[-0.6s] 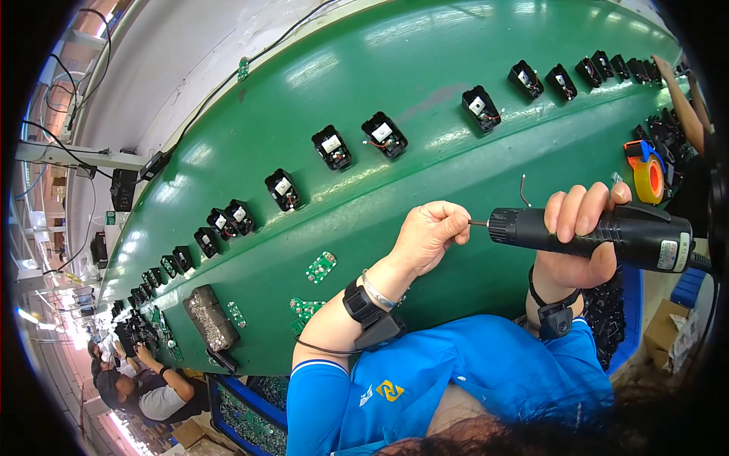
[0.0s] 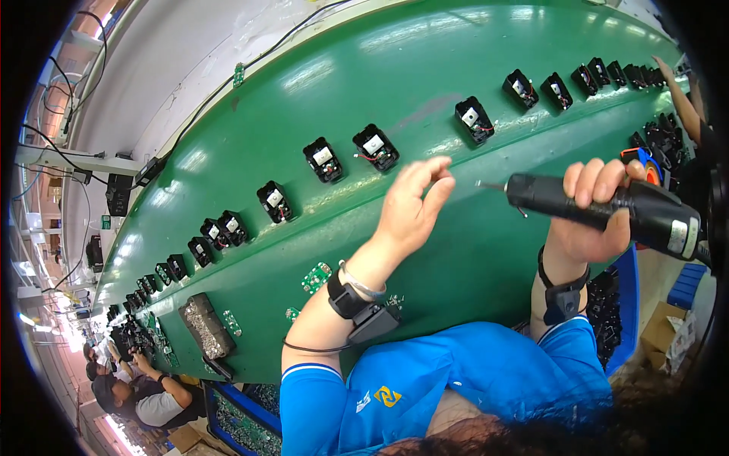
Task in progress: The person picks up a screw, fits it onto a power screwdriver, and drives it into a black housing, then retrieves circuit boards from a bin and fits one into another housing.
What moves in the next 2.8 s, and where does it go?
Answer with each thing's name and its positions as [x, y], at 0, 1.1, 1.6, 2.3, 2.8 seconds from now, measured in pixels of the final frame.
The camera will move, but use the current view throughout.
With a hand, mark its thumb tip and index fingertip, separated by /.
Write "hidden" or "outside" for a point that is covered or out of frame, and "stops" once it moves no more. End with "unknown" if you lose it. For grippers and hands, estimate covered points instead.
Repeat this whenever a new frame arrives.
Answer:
black power screwdriver: [604, 209] [561, 121] [546, 116] [558, 196] [535, 219]
left hand: [457, 186]/[452, 163] [482, 149]/[470, 100] [477, 148]/[466, 104] [415, 193]/[408, 163] [331, 322]/[316, 302]
right hand: [627, 220]/[638, 157] [539, 109]/[557, 81] [511, 107]/[525, 86] [569, 176]/[560, 153] [541, 193]/[529, 185]

